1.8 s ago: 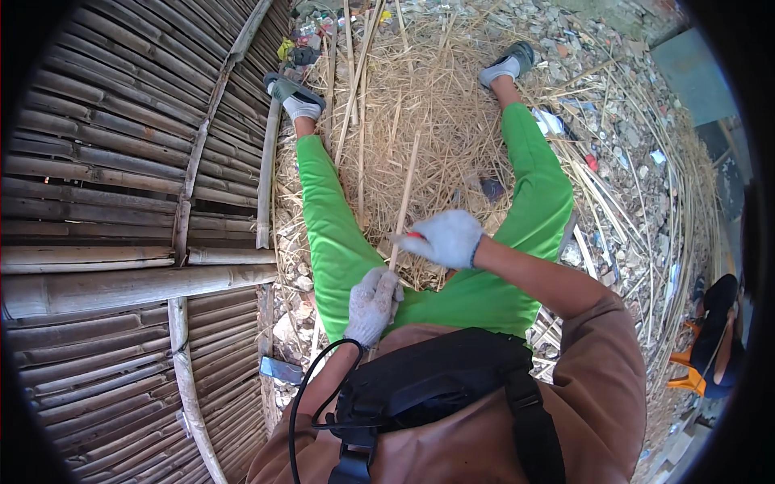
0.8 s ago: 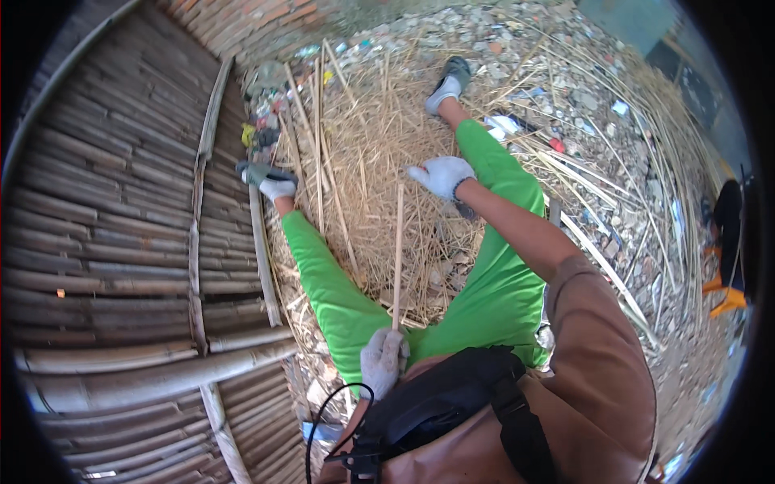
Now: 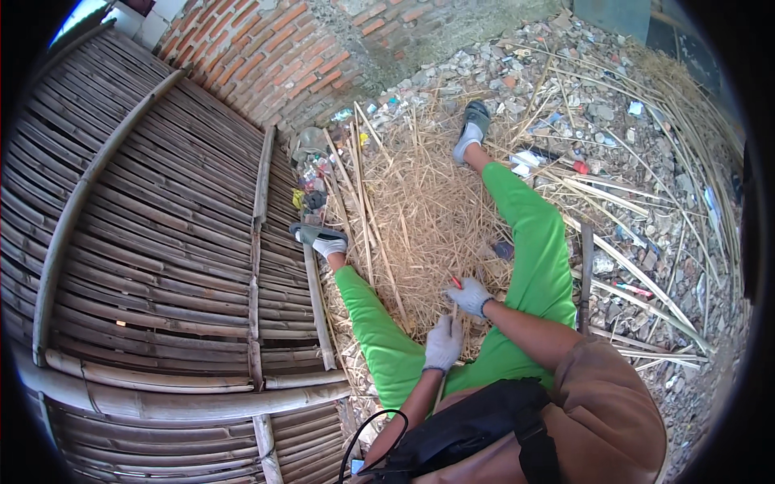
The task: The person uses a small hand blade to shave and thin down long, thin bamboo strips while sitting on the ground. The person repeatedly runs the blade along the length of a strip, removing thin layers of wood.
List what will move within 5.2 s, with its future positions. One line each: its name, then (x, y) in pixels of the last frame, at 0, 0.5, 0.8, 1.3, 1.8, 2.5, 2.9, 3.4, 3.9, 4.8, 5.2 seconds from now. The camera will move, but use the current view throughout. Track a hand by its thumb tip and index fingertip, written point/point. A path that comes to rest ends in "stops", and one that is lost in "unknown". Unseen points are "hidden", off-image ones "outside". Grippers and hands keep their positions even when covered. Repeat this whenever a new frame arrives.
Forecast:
long thin bamboo strip: (453, 333) (433, 351) (436, 342) (453, 314) (464, 326) (442, 300) (415, 294) (404, 251) (417, 252) (408, 246) (413, 250)
red utility knife: (458, 284) (441, 290) (451, 262) (463, 255) (471, 262) (438, 222) (409, 170) (392, 119) (415, 189) (407, 193) (415, 201)
left hand: (457, 323)/(449, 319) (430, 382)/(434, 374) (420, 401)/(424, 393) (457, 346)/(450, 345) (461, 355)/(456, 346) (439, 327)/(443, 323) (420, 347)/(430, 335) (404, 280)/(421, 269) (413, 287)/(427, 276) (417, 296)/(424, 284) (415, 297)/(426, 288)
right hand: (447, 291)/(456, 297) (431, 299)/(441, 306) (437, 266)/(442, 276) (447, 258)/(449, 269) (461, 263)/(470, 267) (424, 228)/(433, 229) (388, 171)/(393, 184) (368, 130)/(389, 140) (395, 202)/(413, 210) (388, 207)/(405, 217) (396, 211)/(411, 222)

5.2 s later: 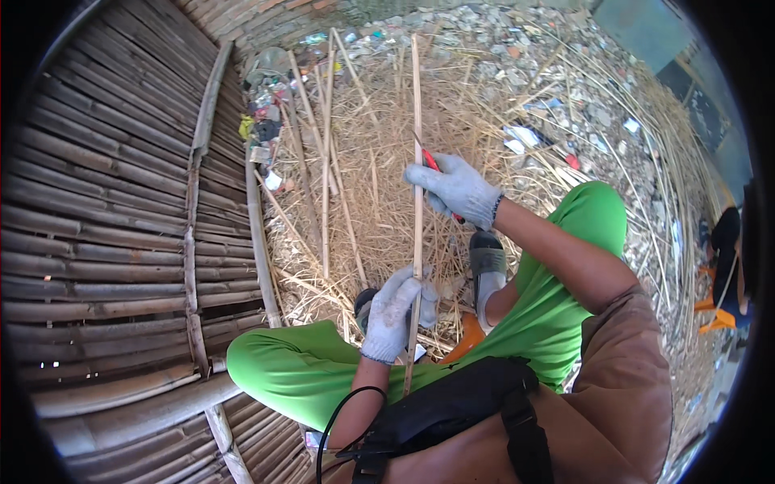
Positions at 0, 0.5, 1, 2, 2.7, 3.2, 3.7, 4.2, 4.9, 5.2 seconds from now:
long thin bamboo strip: (419, 224) (422, 223) (423, 237) (430, 260) (441, 256) (409, 264) (423, 271) (413, 279) (419, 284) (452, 257)
red utility knife: (432, 163) (439, 172) (436, 190) (463, 153) (473, 130) (428, 184) (443, 179) (421, 226) (429, 183) (491, 118)
left hand: (416, 284)/(423, 270) (408, 280)/(426, 274) (406, 272)/(427, 271) (425, 286)/(428, 276) (433, 309)/(437, 312) (414, 276)/(416, 270) (416, 291)/(435, 294) (419, 263)/(423, 262) (433, 269)/(433, 265) (456, 291)/(457, 286)
right hand: (407, 171)/(420, 188) (412, 182)/(428, 200) (416, 203)/(425, 217) (429, 159)/(443, 172) (451, 125)/(452, 137) (408, 192)/(414, 197) (418, 188)/(418, 206) (400, 237)/(418, 238) (420, 177)/(428, 197) (478, 107)/(466, 125)

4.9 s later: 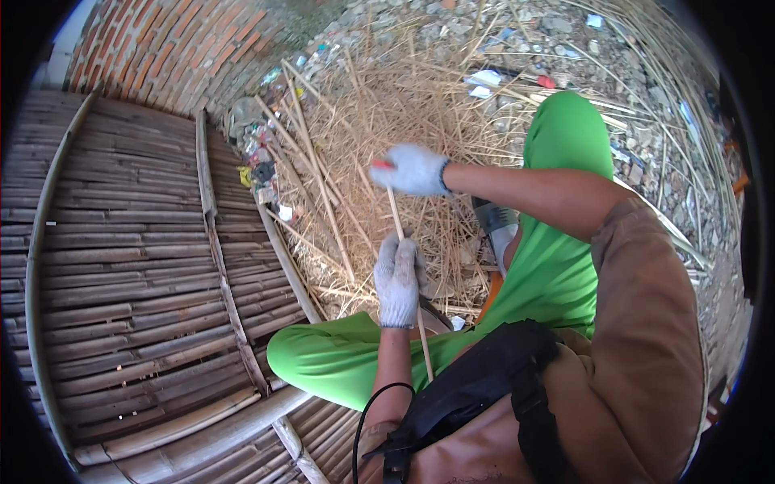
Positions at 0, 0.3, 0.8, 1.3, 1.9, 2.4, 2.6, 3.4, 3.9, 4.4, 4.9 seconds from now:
long thin bamboo strip: (404, 260) (429, 225) (395, 227) (389, 240) (454, 210) (438, 214) (435, 211) (403, 229) (406, 230) (452, 224) (442, 220)
red utility knife: (386, 166) (421, 80) (374, 97) (363, 95) (439, 23) (406, 42) (404, 55) (359, 132) (376, 123) (449, 59) (424, 55)
left hand: (410, 243)/(415, 238) (437, 256)/(442, 251) (405, 257)/(415, 258) (399, 261)/(408, 256) (449, 261)/(460, 263) (445, 256)/(453, 261) (441, 254)/(451, 254) (411, 242)/(416, 245) (414, 241)/(418, 245) (455, 265)/(444, 253) (444, 264)/(449, 264)
right hand: (372, 165)/(394, 178) (401, 77)/(403, 98) (357, 87)/(365, 107) (346, 86)/(356, 107) (404, 31)/(411, 44) (383, 45)/(402, 56) (387, 57)/(405, 69) (346, 133)/(363, 134) (363, 122)/(377, 127) (419, 65)/(427, 76) (406, 58)/(417, 66)

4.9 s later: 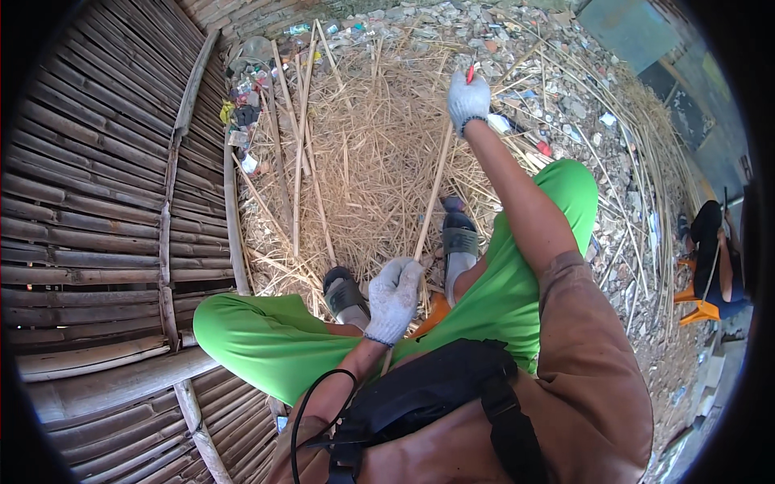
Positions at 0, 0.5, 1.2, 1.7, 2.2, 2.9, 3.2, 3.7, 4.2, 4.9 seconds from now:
long thin bamboo strip: (426, 224) (418, 213) (395, 223) (380, 223) (385, 225) (366, 238) (362, 242) (373, 247) (395, 230) (408, 219)
red utility knife: (470, 77) (452, 74) (416, 101) (393, 117) (408, 94) (373, 148) (364, 160) (377, 147) (408, 104) (413, 102)
left hand: (415, 265)/(417, 267) (411, 262)/(412, 269) (394, 252)/(396, 255) (384, 244)/(387, 244) (375, 251)/(396, 260) (368, 240)/(375, 245) (365, 238)/(372, 244) (380, 311)/(380, 310) (394, 299)/(404, 305) (408, 267)/(409, 272)
right hand: (454, 72)/(456, 83) (437, 67)/(443, 79) (406, 93)/(409, 104) (380, 113)/(386, 123) (387, 94)/(391, 108) (348, 159)/(368, 169) (340, 171)/(356, 178) (364, 153)/(379, 160) (402, 103)/(411, 115) (403, 103)/(412, 107)

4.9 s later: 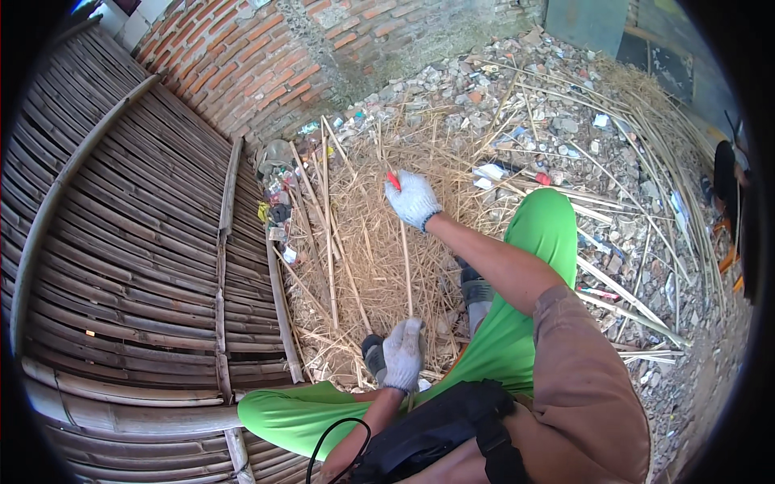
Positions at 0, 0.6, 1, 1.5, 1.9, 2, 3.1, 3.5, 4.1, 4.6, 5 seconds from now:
long thin bamboo strip: (408, 281) (417, 282) (415, 276) (406, 270) (416, 273) (411, 274) (398, 290) (396, 282) (398, 286) (390, 274) (391, 273)
red utility knife: (395, 183) (407, 178) (414, 152) (423, 145) (430, 145) (422, 149) (406, 181) (401, 177) (399, 181) (390, 185) (393, 180)
left hand: (413, 320)/(419, 326) (421, 294)/(421, 301) (417, 332)/(415, 327) (395, 288)/(416, 290) (415, 301)/(410, 291) (410, 302)/(408, 294) (381, 300)/(400, 292) (375, 302)/(403, 296) (388, 303)/(389, 299) (379, 304)/(385, 307) (387, 307)/(387, 301)
right hand: (385, 186)/(397, 187) (396, 180)/(408, 182) (406, 155)/(415, 158) (402, 147)/(413, 158) (406, 150)/(421, 162) (399, 153)/(414, 167) (385, 181)/(384, 186) (383, 181)/(379, 184) (382, 185)/(382, 185) (376, 195)/(375, 196) (379, 193)/(385, 198)

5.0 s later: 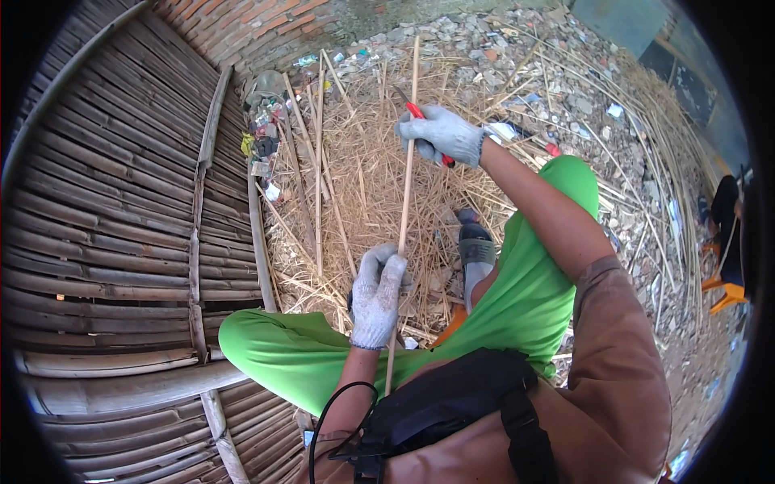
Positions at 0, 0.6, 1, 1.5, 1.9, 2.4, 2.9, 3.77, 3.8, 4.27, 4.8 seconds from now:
long thin bamboo strip: (404, 220) (401, 221) (395, 215) (409, 216) (410, 223) (432, 216) (412, 232) (443, 224) (443, 223) (411, 247) (436, 242)
red utility knife: (419, 116) (415, 127) (406, 125) (448, 78) (461, 66) (472, 59) (416, 136) (455, 80) (455, 79) (422, 132) (459, 80)
left hand: (397, 260)/(395, 252) (400, 261)/(406, 249) (407, 262)/(396, 250) (402, 267)/(409, 255) (391, 299)/(413, 287) (423, 263)/(419, 263) (409, 261)/(426, 269) (435, 290)/(447, 283) (435, 290)/(448, 284) (419, 267)/(423, 260) (432, 275)/(442, 276)
right hand: (402, 127)/(405, 135) (390, 135)/(408, 145) (382, 143)/(399, 152) (428, 72)/(428, 88) (445, 52)/(438, 71) (459, 51)/(465, 64) (414, 131)/(425, 137) (438, 76)/(438, 90) (438, 75)/(437, 89) (410, 126)/(411, 138) (436, 79)/(443, 95)

